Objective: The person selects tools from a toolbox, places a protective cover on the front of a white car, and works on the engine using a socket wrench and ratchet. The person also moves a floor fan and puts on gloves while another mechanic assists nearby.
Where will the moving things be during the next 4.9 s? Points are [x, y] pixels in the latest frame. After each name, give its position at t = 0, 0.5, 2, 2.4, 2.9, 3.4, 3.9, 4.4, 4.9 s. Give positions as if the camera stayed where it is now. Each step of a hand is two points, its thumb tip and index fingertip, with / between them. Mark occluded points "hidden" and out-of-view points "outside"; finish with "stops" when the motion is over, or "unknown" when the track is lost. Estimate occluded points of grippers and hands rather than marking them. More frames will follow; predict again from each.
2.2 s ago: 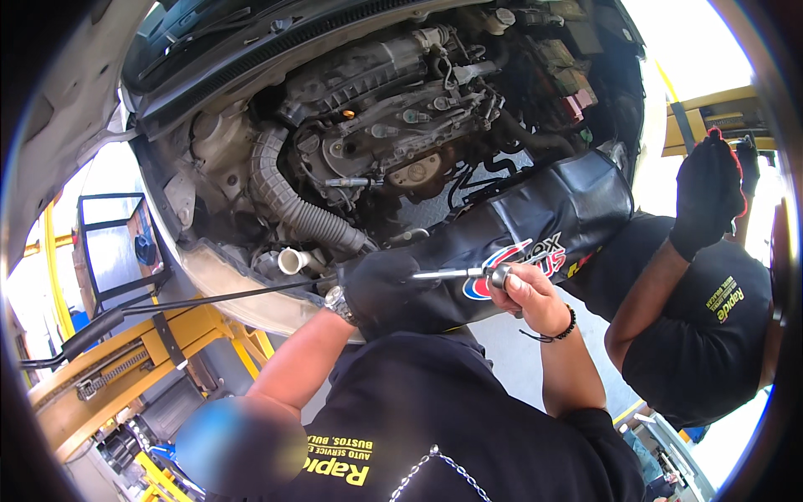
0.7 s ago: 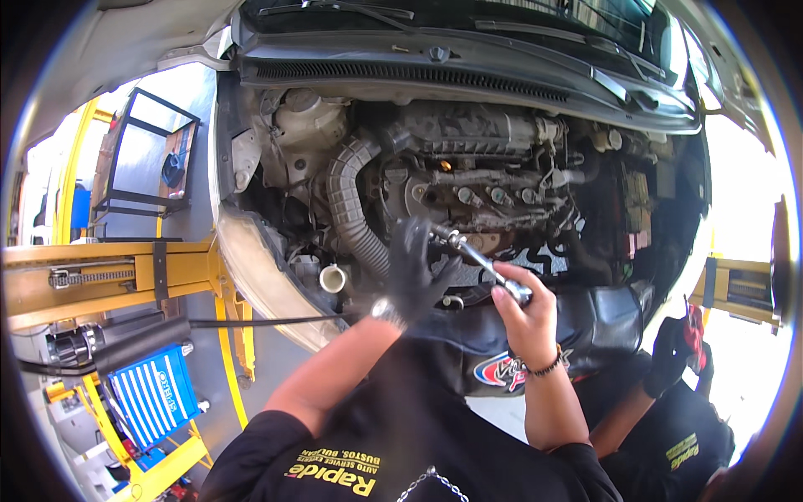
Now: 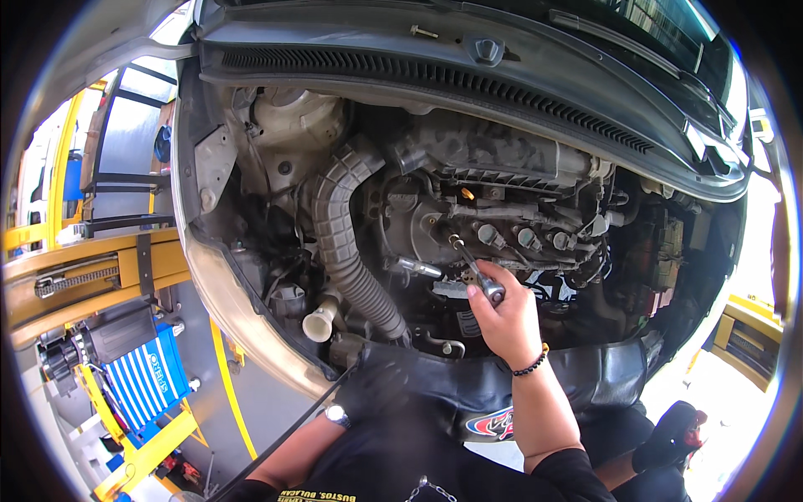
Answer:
ratchet wrench with blue-grey handle: [489, 289] [448, 311] [511, 231] [486, 272] [481, 259] [476, 246] [480, 246] hidden hidden
chrome extension bar: [467, 256] hidden hidden hidden hidden hidden hidden hidden [438, 213]
left hand: [403, 396]/[406, 378] [399, 392]/[402, 375] [402, 392]/[401, 372] [402, 389]/[402, 370] [400, 387]/[400, 366] [397, 381]/[396, 362] [397, 379]/[397, 358] [397, 378]/[396, 358] [402, 386]/[402, 365]
right hand: [472, 290]/[482, 265] [440, 221]/[439, 221] [439, 224]/[438, 216] [430, 215]/[446, 213] [433, 209]/[440, 215] [426, 206]/[427, 206] [423, 206]/[431, 194] [416, 212]/[407, 192] [442, 218]/[441, 194]

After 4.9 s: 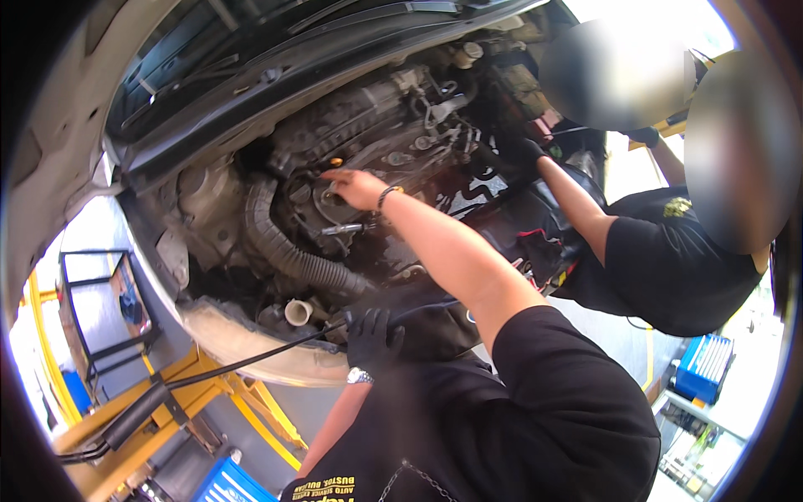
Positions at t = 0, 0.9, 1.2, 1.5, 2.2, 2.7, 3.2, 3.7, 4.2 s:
chrome extension bar: [327, 193] [327, 193] [327, 193] [327, 193] [317, 175] [318, 179] [319, 182] [318, 190] [330, 191]
left hand: [399, 329]/[386, 312] [397, 331]/[385, 311] [397, 331]/[384, 311] [399, 332]/[387, 311] [341, 185]/[328, 173] [348, 193]/[333, 176] [330, 178]/[319, 177] [328, 187]/[324, 180] [345, 184]/[311, 187]
right hand: [333, 188]/[325, 176] [444, 346]/[429, 337] [467, 342]/[460, 328] [478, 337]/[470, 326] [490, 331]/[491, 311] [487, 330]/[488, 311] [490, 331]/[492, 318] [491, 343]/[493, 332] [487, 314]/[487, 303]

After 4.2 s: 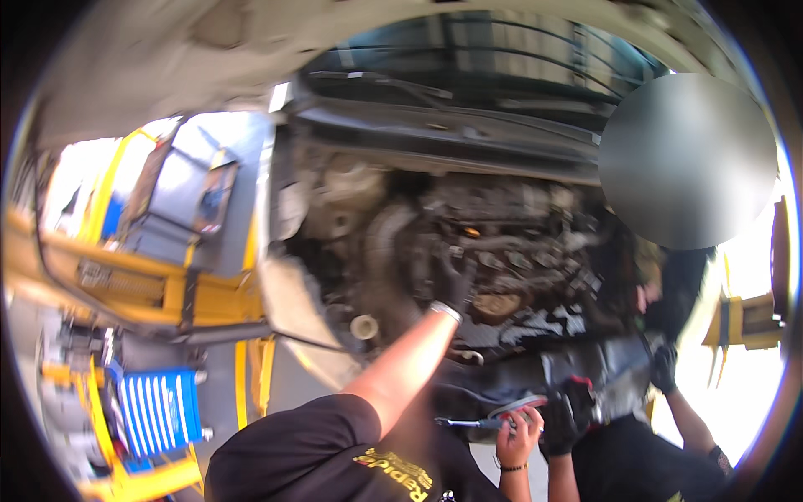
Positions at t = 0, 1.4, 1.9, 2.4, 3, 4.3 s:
ratchet wrench with blue-grey handle: [474, 424] hidden [465, 436] [484, 426] [486, 423] [479, 408]
left hand: [470, 256]/[443, 241] [451, 273]/[468, 249] [473, 255]/[477, 237] [470, 264]/[468, 250] [454, 259]/[461, 249] [455, 262]/[457, 258]
right hand: [506, 425]/[513, 416] [679, 474]/[714, 457] [558, 375]/[507, 331] [520, 417]/[522, 402] [519, 430]/[522, 422] [454, 258]/[467, 253]

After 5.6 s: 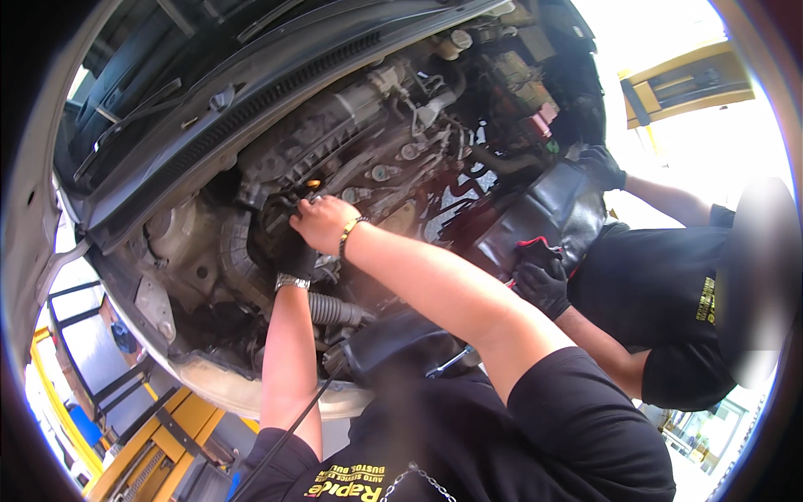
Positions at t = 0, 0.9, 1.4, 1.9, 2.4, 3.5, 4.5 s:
ratchet wrench with blue-grey handle: [453, 360] [453, 360] [464, 348] [468, 355] [467, 365] hidden [464, 361]
chrome extension bar: hidden [301, 230] [252, 266] [226, 276] [235, 280] [293, 438] [403, 456]
deep chrome spark plug socket: hidden [320, 223] [298, 232] [285, 234] [286, 262] [228, 431] hidden
left hand: [318, 224]/[305, 210] [317, 226]/[306, 218] [247, 259]/[248, 251] [210, 284]/[214, 268] [217, 287]/[218, 271] [249, 429]/[261, 421] [397, 462]/[380, 454]
right hand: [305, 230]/[302, 220] [407, 298]/[392, 292] [498, 315]/[487, 312] [490, 357]/[481, 354] [475, 373]/[474, 365] [435, 379]/[433, 381] [420, 469]/[429, 457]

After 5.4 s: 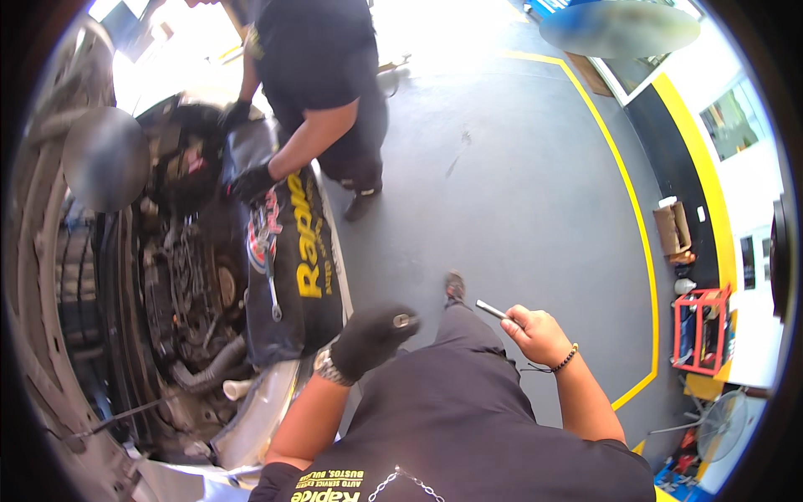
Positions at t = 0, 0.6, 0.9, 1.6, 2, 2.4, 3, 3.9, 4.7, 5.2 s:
chrome extension bar: [497, 314] [581, 203] [598, 209] [553, 70] [549, 40] [551, 47] outside outside outside outside
deep chrome spark plug socket: [401, 321] hidden hidden [447, 44] [449, 6] outside outside outside hidden hidden
left hand: [415, 327]/[413, 315] [346, 284]/[335, 303] [387, 226]/[379, 246] [453, 45]/[447, 49] [449, 45]/[443, 48] outside outside outside outside outside
right hand: [504, 324]/[510, 325] [584, 205]/[588, 218] [588, 203]/[594, 215] [548, 68]/[553, 78] [544, 39]/[545, 45] [547, 46]/[544, 48] outside outside outside outside

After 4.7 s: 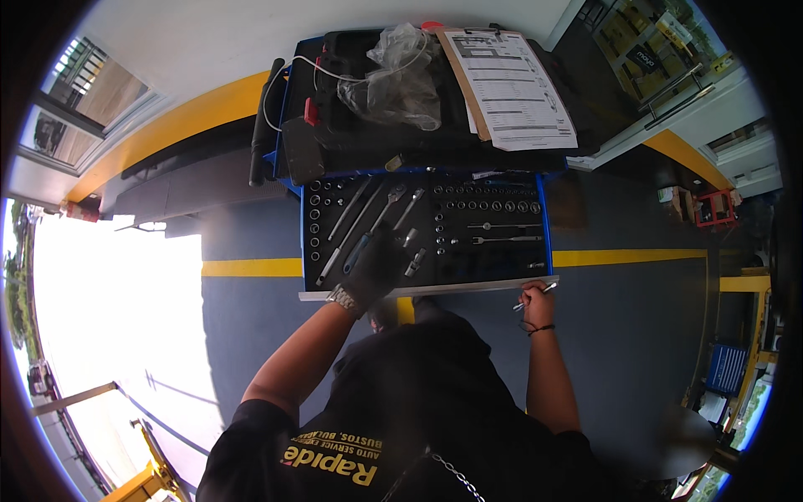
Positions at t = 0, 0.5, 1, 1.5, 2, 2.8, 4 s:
chrome extension bar: [536, 296] [534, 341] [550, 340] [551, 350] [549, 349] [551, 344] [581, 283]
second deep chrome socket: hidden hidden hidden hidden hidden [479, 190] [510, 215]
blue tool cabinet socket drawer: [427, 233] [428, 256] [425, 257] [420, 268] [424, 273] [422, 261] [428, 251]
left hand: [412, 257]/[411, 238] [442, 307]/[439, 297] [468, 195]/[468, 183] [502, 197]/[502, 191] [509, 203]/[510, 201] [476, 186]/[484, 180] [509, 213]/[508, 205]
right hand: [528, 290]/[525, 288] [526, 334]/[520, 333] [544, 328]/[539, 315] [541, 341]/[541, 328] [538, 342]/[538, 329] [541, 336]/[539, 327] [569, 276]/[570, 258]

